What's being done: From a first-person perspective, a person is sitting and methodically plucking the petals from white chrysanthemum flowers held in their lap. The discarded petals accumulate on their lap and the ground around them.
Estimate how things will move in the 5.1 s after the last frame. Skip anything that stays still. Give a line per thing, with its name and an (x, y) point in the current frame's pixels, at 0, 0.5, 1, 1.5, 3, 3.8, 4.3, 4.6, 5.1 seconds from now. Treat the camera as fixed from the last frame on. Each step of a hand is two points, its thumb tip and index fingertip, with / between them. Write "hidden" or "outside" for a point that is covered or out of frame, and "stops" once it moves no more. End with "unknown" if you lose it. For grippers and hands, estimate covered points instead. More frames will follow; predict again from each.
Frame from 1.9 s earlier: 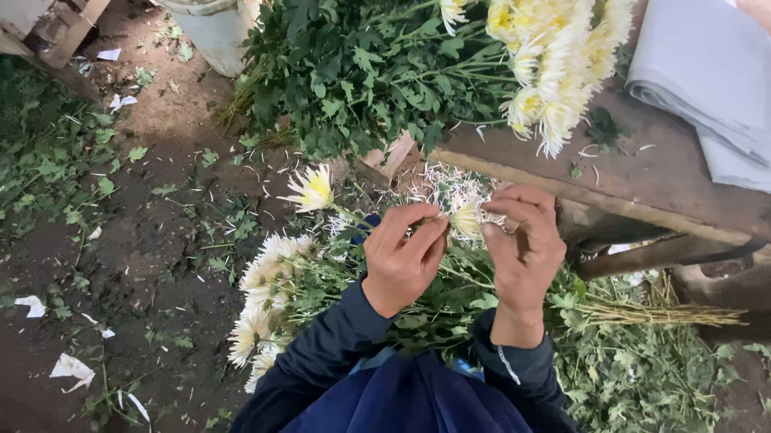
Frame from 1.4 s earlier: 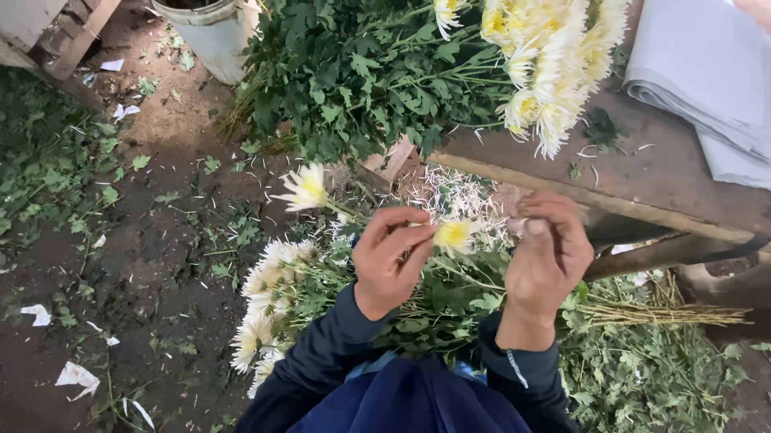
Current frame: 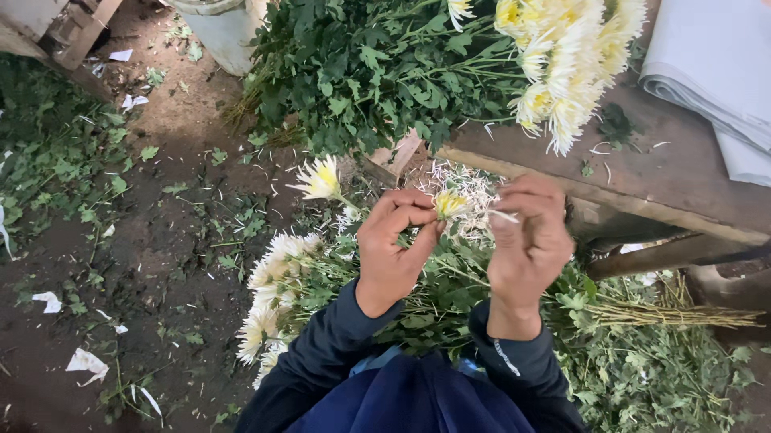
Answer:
chrysanthemum stem with two small blooms: (449, 207) (450, 206) (452, 205) (448, 204) (433, 196) (433, 198) (423, 193) (418, 188) (441, 276)
left hand: (438, 219)/(435, 218) (438, 215)/(438, 215) (441, 216)/(438, 215) (436, 214)/(436, 214) (425, 211)/(425, 229) (426, 213)/(423, 230) (420, 215)/(420, 229) (412, 207)/(417, 219) (426, 281)/(427, 259)
right hand: (499, 209)/(494, 206) (486, 208)/(485, 197) (482, 205)/(482, 196) (471, 199)/(470, 196) (493, 197)/(481, 193) (497, 195)/(490, 191) (487, 187)/(479, 186) (451, 234)/(452, 207) (419, 237)/(423, 230)

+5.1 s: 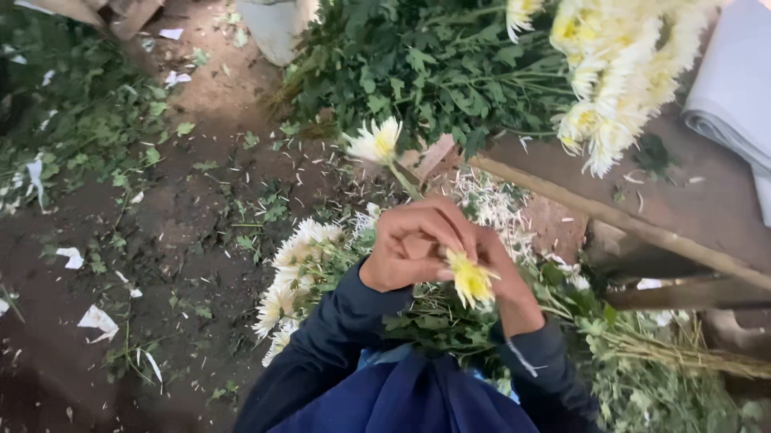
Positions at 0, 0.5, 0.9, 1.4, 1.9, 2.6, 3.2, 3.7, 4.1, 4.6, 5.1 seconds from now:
chrysanthemum stem with two small blooms: (469, 277) (428, 200) (416, 207) (432, 230) (438, 231) (447, 232) (435, 226) (433, 224) (431, 226) (425, 220) (433, 243)
left hand: (460, 275)/(463, 255) (423, 180)/(426, 159) (455, 194)/(451, 207) (476, 212)/(469, 226) (485, 210)/(471, 225) (480, 208)/(466, 222) (477, 193)/(469, 218) (474, 191)/(471, 212) (472, 194)/(469, 216) (467, 188)/(469, 207) (468, 206)/(471, 224)
right hand: (447, 238)/(451, 231) (465, 216)/(460, 218) (487, 213)/(486, 196) (536, 167)/(529, 159) (544, 175)/(542, 166) (496, 195)/(497, 193) (526, 193)/(529, 186) (542, 195)/(529, 195) (521, 184)/(520, 175) (541, 193)/(542, 176) (537, 190)/(518, 173)

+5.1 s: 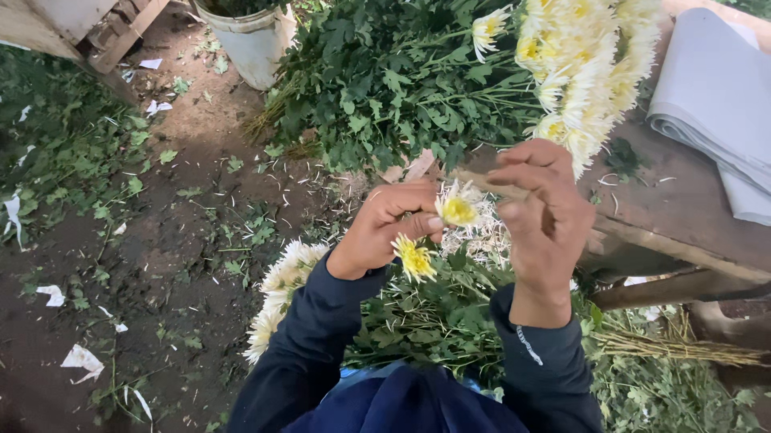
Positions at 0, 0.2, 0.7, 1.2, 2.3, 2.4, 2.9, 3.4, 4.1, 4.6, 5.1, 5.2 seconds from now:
chrysanthemum stem with two small blooms: (416, 256) (421, 265) (435, 259) (430, 259) hidden hidden hidden hidden hidden hidden hidden hidden
chrysanthemum stem with large white bloom: hidden hidden hidden hidden (460, 284) (464, 293) (485, 256) (462, 241) (420, 222) (451, 227) (453, 219) (445, 221)
left hand: (447, 218)/(451, 235) (448, 223)/(462, 224) (443, 233)/(457, 233) (431, 227)/(455, 229) (426, 382)/(432, 308) (410, 360)/(430, 301) (415, 340)/(437, 324) (410, 269)/(407, 254) (394, 202)/(392, 197) (433, 222)/(438, 212) (440, 216)/(450, 230) (438, 229)/(441, 227)
right hand: (509, 200)/(491, 184) (491, 199)/(480, 193) (484, 203)/(474, 197) (511, 209)/(498, 200) (514, 331)/(535, 308) (521, 355)/(540, 319) (565, 329)/(575, 328) (570, 333)/(589, 346) (552, 293)/(561, 288) (460, 263)/(481, 216) (481, 228)/(488, 222) (488, 221)/(492, 220)

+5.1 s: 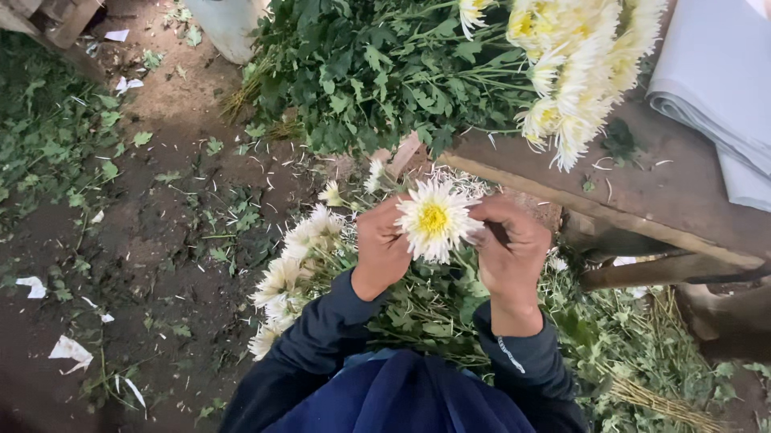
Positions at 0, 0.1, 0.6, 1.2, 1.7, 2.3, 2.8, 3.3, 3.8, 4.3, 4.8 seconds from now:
chrysanthemum stem with large white bloom: (434, 220) (427, 218) (425, 222) (437, 236) (438, 240) (447, 247) (446, 248) (450, 261) (454, 268) (453, 271) (458, 280)
left hand: (420, 216)/(431, 229) (421, 225)/(424, 222) (418, 224)/(429, 216) (425, 227)/(434, 218) (425, 230)/(436, 227) (426, 240)/(435, 233) (425, 237)/(434, 237) (426, 239)/(446, 245) (439, 250)/(453, 248) (445, 262)/(456, 252) (442, 272)/(462, 254)
right hand: (466, 225)/(474, 217) (473, 219)/(478, 217) (466, 232)/(468, 218) (470, 254)/(474, 234) (510, 249)/(499, 240) (508, 244)/(492, 246) (492, 243)/(482, 244) (498, 235)/(481, 234) (497, 235)/(483, 238) (495, 240)/(479, 241) (504, 231)/(491, 235)

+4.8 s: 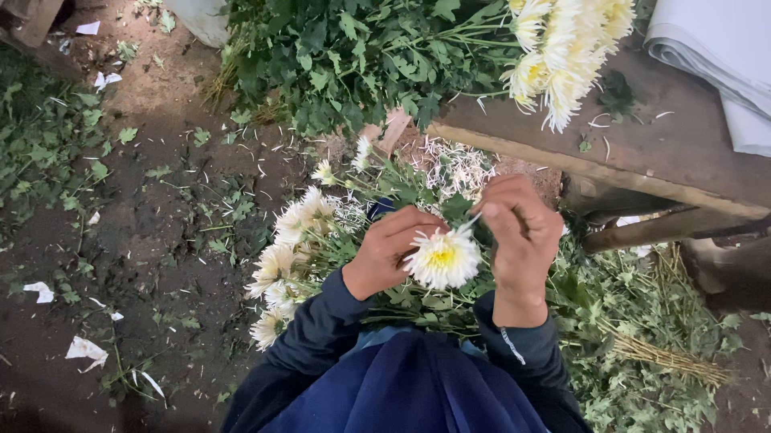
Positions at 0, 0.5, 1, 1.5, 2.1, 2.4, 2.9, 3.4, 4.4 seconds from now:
chrysanthemum stem with large white bloom: (442, 257) (443, 266) (442, 262) (429, 200) (428, 179) (422, 173) (427, 174) (426, 171) (441, 181)
left hand: (428, 249)/(448, 229) (431, 253)/(446, 237) (439, 257)/(444, 250) (414, 207)/(426, 202) (425, 193)/(431, 190) (404, 185)/(405, 197) (407, 184)/(410, 194) (411, 185)/(410, 193) (423, 185)/(422, 194)
right hand: (489, 202)/(476, 208) (487, 209)/(474, 213) (494, 201)/(475, 206) (434, 243)/(430, 229) (440, 210)/(454, 182) (448, 223)/(444, 217) (434, 242)/(431, 247) (443, 242)/(436, 251) (446, 210)/(455, 238)

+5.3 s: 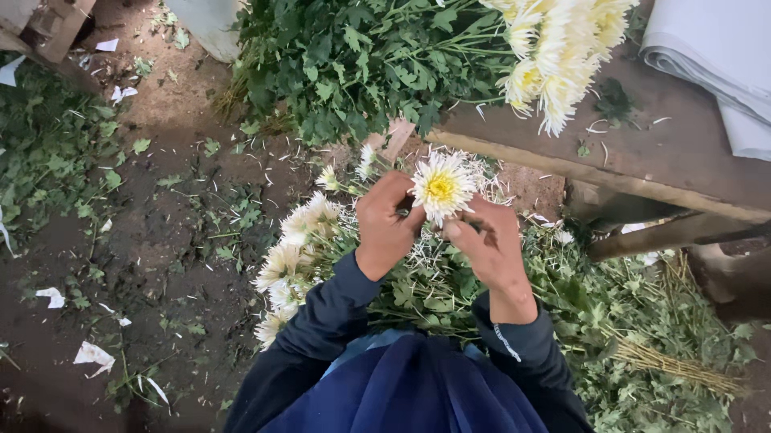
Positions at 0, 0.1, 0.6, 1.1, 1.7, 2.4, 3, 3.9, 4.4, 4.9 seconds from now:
chrysanthemum stem with large white bloom: (441, 188) (441, 188) (438, 181) (437, 186) (438, 195) (437, 195) (432, 207) (413, 195) (421, 200) (423, 192)
left hand: (431, 195)/(422, 198) (431, 192)/(422, 193) (423, 191)/(409, 199) (428, 192)/(420, 197) (425, 197)/(421, 198) (420, 193)/(417, 197) (428, 200)/(420, 204) (408, 206)/(411, 200) (419, 207)/(422, 203) (432, 208)/(432, 199)
right hand: (446, 221)/(439, 239) (439, 218)/(441, 239) (439, 241)/(429, 236) (447, 243)/(439, 250) (433, 237)/(425, 247) (440, 255)/(426, 256) (470, 233)/(455, 245) (469, 235)/(455, 244) (461, 224)/(449, 239) (461, 203)/(455, 205)

